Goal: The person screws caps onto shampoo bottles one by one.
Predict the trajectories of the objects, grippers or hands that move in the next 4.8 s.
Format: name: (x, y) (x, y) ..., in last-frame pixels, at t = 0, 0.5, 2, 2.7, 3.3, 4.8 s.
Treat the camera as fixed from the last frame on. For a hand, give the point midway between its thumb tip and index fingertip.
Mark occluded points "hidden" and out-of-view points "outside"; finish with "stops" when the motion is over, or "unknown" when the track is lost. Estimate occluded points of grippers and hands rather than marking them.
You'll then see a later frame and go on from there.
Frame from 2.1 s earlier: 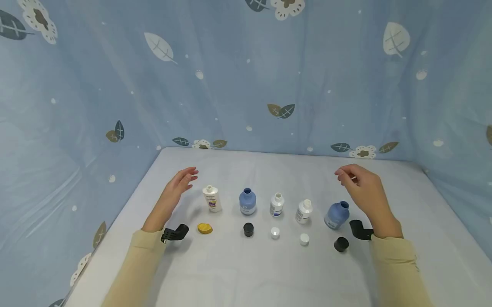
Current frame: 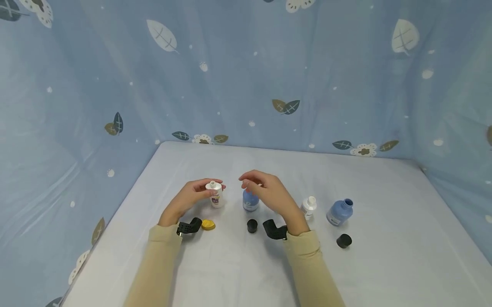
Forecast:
yellow oval cap: (208, 224) (208, 224) (206, 223) (212, 210) (207, 195) (213, 181)
right hand: (240, 183) (216, 204) (201, 228) (208, 212) (205, 194) (208, 183)

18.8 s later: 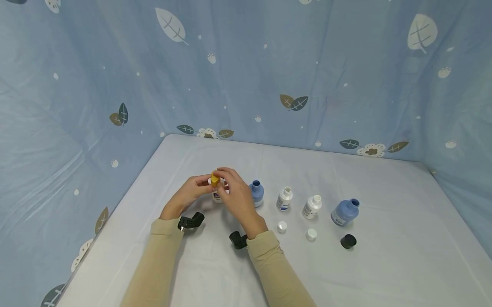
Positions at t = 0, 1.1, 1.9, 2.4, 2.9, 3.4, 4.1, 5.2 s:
left hand: (215, 183) (217, 185) (216, 185) (217, 186) (209, 169) (209, 161) (232, 166) (256, 177)
right hand: (213, 179) (216, 179) (217, 179) (217, 175) (228, 164) (238, 161) (251, 179) (251, 213)

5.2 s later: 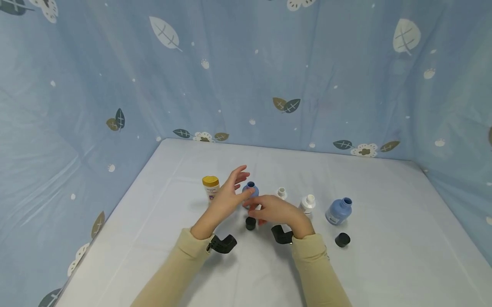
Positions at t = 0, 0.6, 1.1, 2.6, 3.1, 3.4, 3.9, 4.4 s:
black round cap: (251, 223) (251, 223) (249, 221) (254, 177) (248, 182) stops
left hand: (249, 178) (250, 182) (252, 188) (250, 187) stops
right hand: (245, 213) (244, 217) (245, 225) (250, 178) (244, 183) (247, 182) (245, 184) (244, 185)

